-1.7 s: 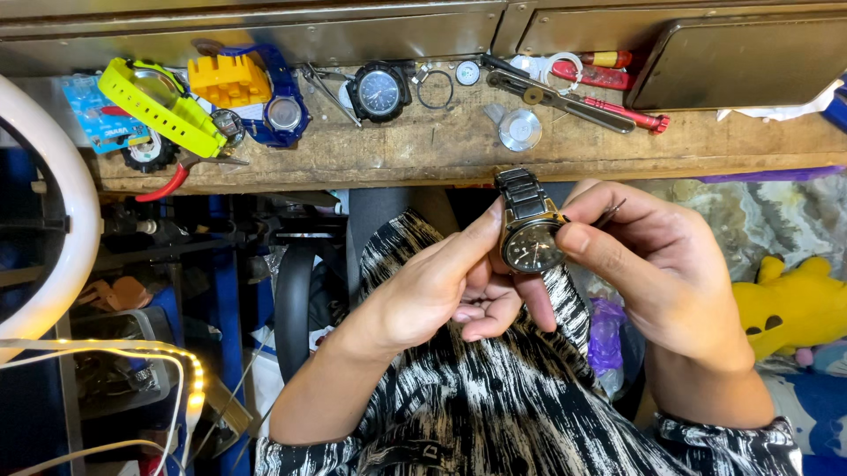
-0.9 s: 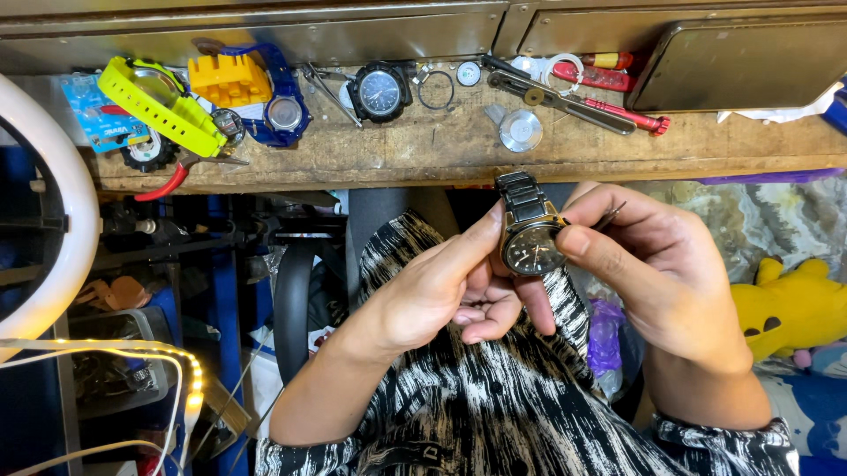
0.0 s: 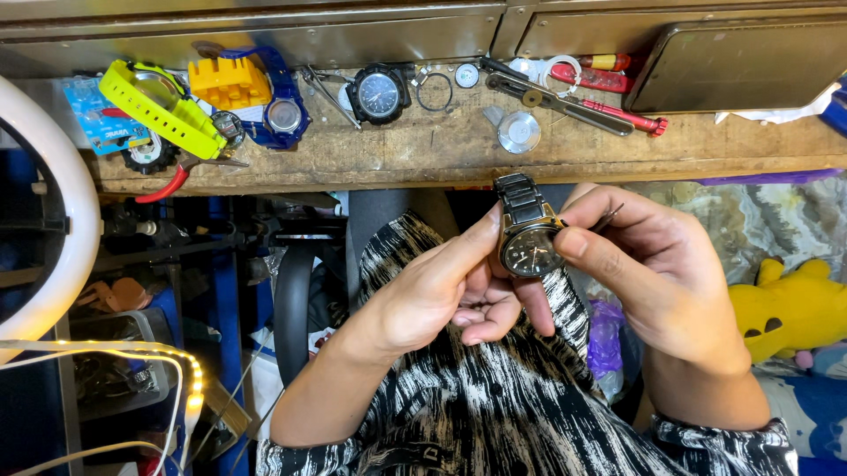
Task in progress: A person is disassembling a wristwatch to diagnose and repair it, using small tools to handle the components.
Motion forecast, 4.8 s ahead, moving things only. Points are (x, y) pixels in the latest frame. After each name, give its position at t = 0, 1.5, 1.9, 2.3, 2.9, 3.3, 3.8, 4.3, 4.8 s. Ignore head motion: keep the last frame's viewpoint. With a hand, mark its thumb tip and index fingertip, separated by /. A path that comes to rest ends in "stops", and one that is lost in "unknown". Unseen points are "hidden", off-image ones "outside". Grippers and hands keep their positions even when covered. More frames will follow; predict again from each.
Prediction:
black and gold metal wristwatch: (531, 250) (535, 249) (534, 248) (540, 248) (536, 237) (538, 239) (542, 248) (548, 254) (548, 257)
thin brass precision screwdriver: (605, 219) (609, 217) (609, 216) (613, 219) (606, 211) (609, 214) (613, 222) (619, 227) (620, 231)
left hand: (495, 211)/(548, 323) (499, 208)/(551, 333) (498, 210)/(550, 334) (499, 225)/(529, 337) (517, 276)/(507, 226) (521, 282)/(507, 234) (518, 289)/(508, 245) (520, 296)/(507, 250) (519, 301)/(506, 252)
right hand: (566, 238)/(561, 245) (568, 236)/(565, 248) (569, 236)/(566, 248) (569, 241)/(566, 246) (572, 229)/(565, 234) (579, 232)/(570, 234) (586, 244)/(578, 242) (592, 256)/(578, 244) (608, 267)/(578, 246)

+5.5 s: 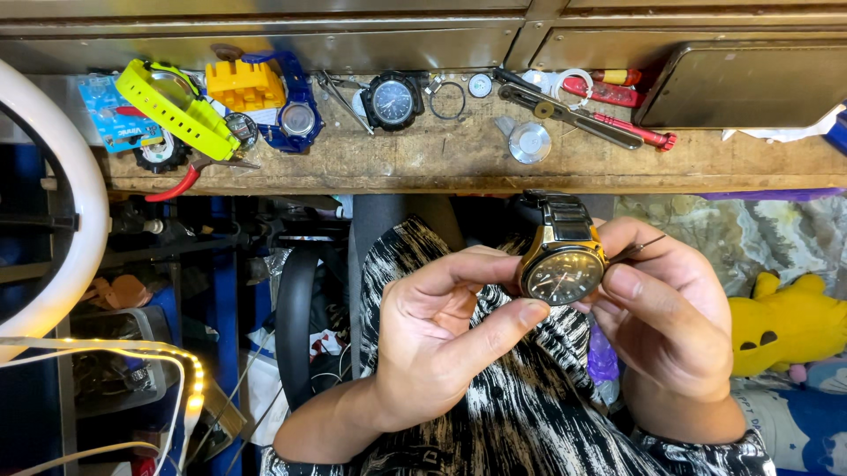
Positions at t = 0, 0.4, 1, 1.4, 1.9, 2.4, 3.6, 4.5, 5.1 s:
black and gold metal wristwatch: (562, 272) (561, 273) (561, 271) (562, 271) (552, 256) (543, 260) (508, 247) (501, 253) (507, 245)
thin brass precision screwdriver: (634, 249) (633, 249) (636, 248) (637, 249) (630, 245) hidden (650, 279) (558, 263) (555, 260)
left hand: (536, 313)/(524, 269) (534, 314)/(521, 270) (534, 315)/(523, 269) (534, 314)/(520, 268) (530, 298)/(521, 251) (508, 286)/(513, 234) (511, 253)/(527, 198) (510, 261)/(510, 190) (517, 256)/(512, 187)
right hand: (619, 277)/(591, 262) (621, 280)/(594, 261) (617, 277)/(591, 262) (619, 278)/(591, 262) (586, 272)/(581, 252) (572, 273)/(573, 250) (680, 298)/(613, 255) (574, 271)/(575, 253) (571, 292)/(563, 269)

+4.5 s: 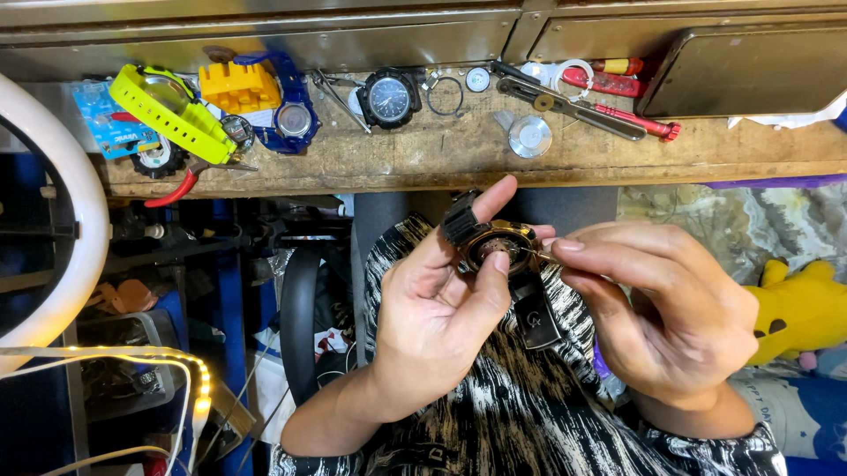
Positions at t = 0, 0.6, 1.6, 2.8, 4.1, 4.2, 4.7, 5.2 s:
black and gold metal wristwatch: (498, 251) (503, 243) (518, 254) (519, 260) (535, 258) (543, 244) (559, 246) (557, 245)
thin brass precision screwdriver: (556, 260) (553, 258) (567, 266) (571, 274) hidden hidden (642, 222) (641, 219)
left hand: (506, 259)/(506, 186) (514, 254)/(508, 183) (531, 259)/(531, 194) (528, 271)/(538, 201) (530, 261)/(558, 194) (522, 241)/(562, 208) (527, 210)/(579, 300) (529, 208)/(574, 309)
right hand: (571, 269)/(572, 250) (569, 290)/(560, 267) (588, 300)/(585, 278) (615, 308)/(600, 292) (573, 288)/(562, 252) (566, 281)/(575, 254) (596, 244)/(588, 234) (595, 241)/(586, 233)

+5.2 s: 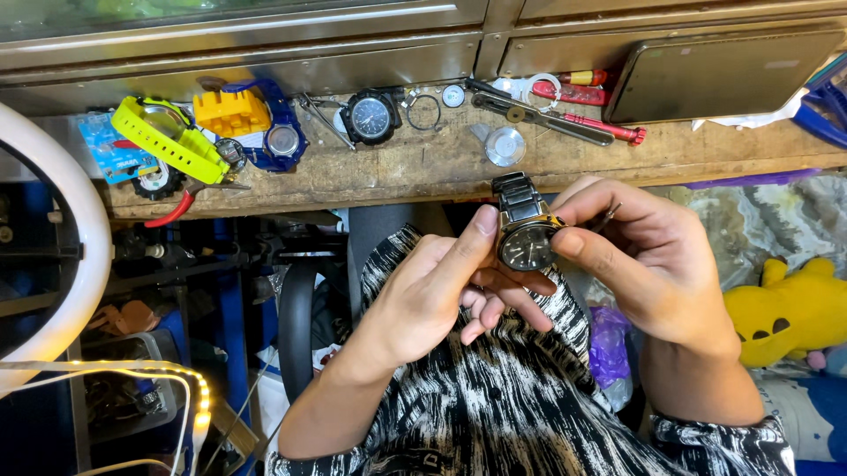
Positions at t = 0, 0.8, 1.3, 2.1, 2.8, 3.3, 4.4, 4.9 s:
black and gold metal wristwatch: (528, 246) (465, 201) (450, 186) (454, 195) (441, 175) (440, 153) (454, 146) (454, 146)
thin brass precision screwdriver: (605, 218) hidden hidden (560, 176) hidden hidden (471, 173) (461, 158)
left hand: (495, 212)/(548, 306) (458, 221)/(433, 170) (451, 194)/(447, 148) (457, 198)/(452, 158) (439, 158)/(439, 93) (446, 149)/(455, 80) (444, 159)/(428, 118) (408, 143)/(395, 124)
right hand: (564, 241)/(557, 235) (527, 244)/(497, 210) (516, 299)/(481, 300) (485, 191)/(489, 181) (444, 203)/(463, 191) (473, 133)/(491, 138) (503, 180)/(497, 127) (498, 167)/(482, 139)

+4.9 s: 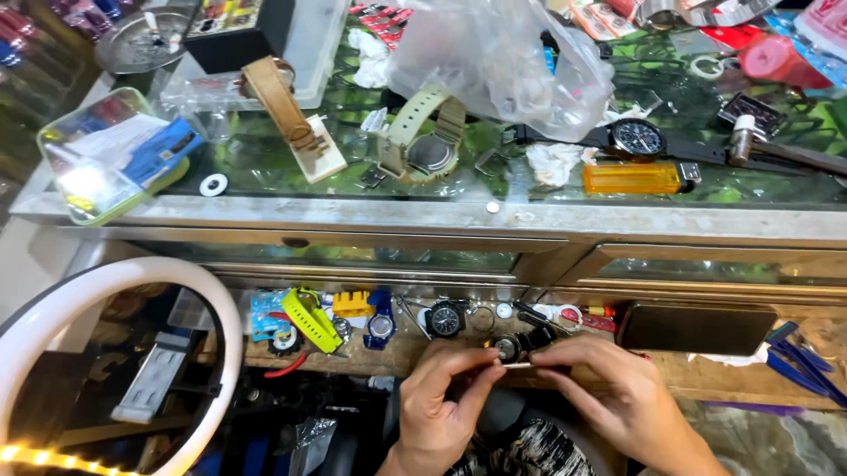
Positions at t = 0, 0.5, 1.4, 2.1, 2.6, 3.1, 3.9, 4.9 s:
black and gold metal wristwatch: (506, 348) (506, 348) (506, 348) (506, 348) (506, 348) (506, 348) (506, 348) (474, 348)
thin brass precision screwdriver: (517, 365) (536, 363) (740, 195) (740, 195) (740, 195) hidden hidden hidden
thin reddish-brown mini screwdriver: hidden hidden outside outside (721, 326) (521, 395) (604, 404) (651, 360)
left hand: (495, 363)/(489, 352) (529, 366)/(529, 357) (355, 332)/(384, 302) (363, 345)/(361, 326) (520, 336)/(519, 319) (512, 402)/(514, 395) (508, 414)/(504, 393) (451, 361)/(446, 344)
right hand: (546, 382)/(535, 362) (566, 373)/(569, 361) outside outside (773, 339)/(771, 335) (528, 423)/(527, 415) (624, 431)/(624, 427) (724, 365)/(727, 358)

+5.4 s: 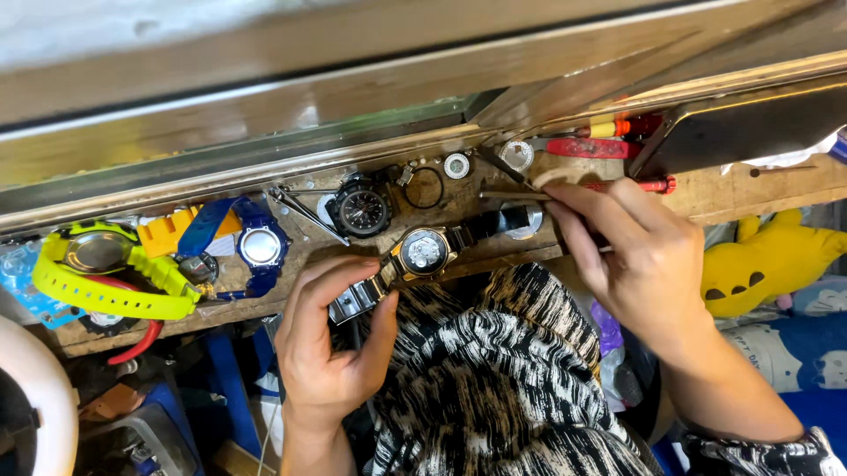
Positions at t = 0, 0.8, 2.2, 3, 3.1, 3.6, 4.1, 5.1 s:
black and gold metal wristwatch: (423, 251) (424, 250) (420, 255) (401, 264) stops
flat metal case wrench: (545, 197) (557, 186) (514, 196) hidden hidden hidden hidden hidden
black-handled tool: (506, 167) (516, 167) (498, 179) hidden hidden hidden (485, 193) (485, 193)
small round white plastic cap: (516, 155) (516, 155) (471, 192) stops
left hand: (392, 294)/(371, 268) (388, 290)/(373, 265) (384, 296)/(369, 267) (362, 322)/(302, 274) (319, 328)/(293, 285) (271, 320)/(274, 306) (242, 346)/(238, 337) (426, 303)/(427, 295)
right hand: (553, 208)/(556, 188) (546, 191)/(551, 161) (524, 187)/(504, 164) (493, 184)/(458, 176) (477, 183)/(439, 177) (345, 230)/(279, 211) (297, 232)/(311, 241) (456, 274)/(452, 246)

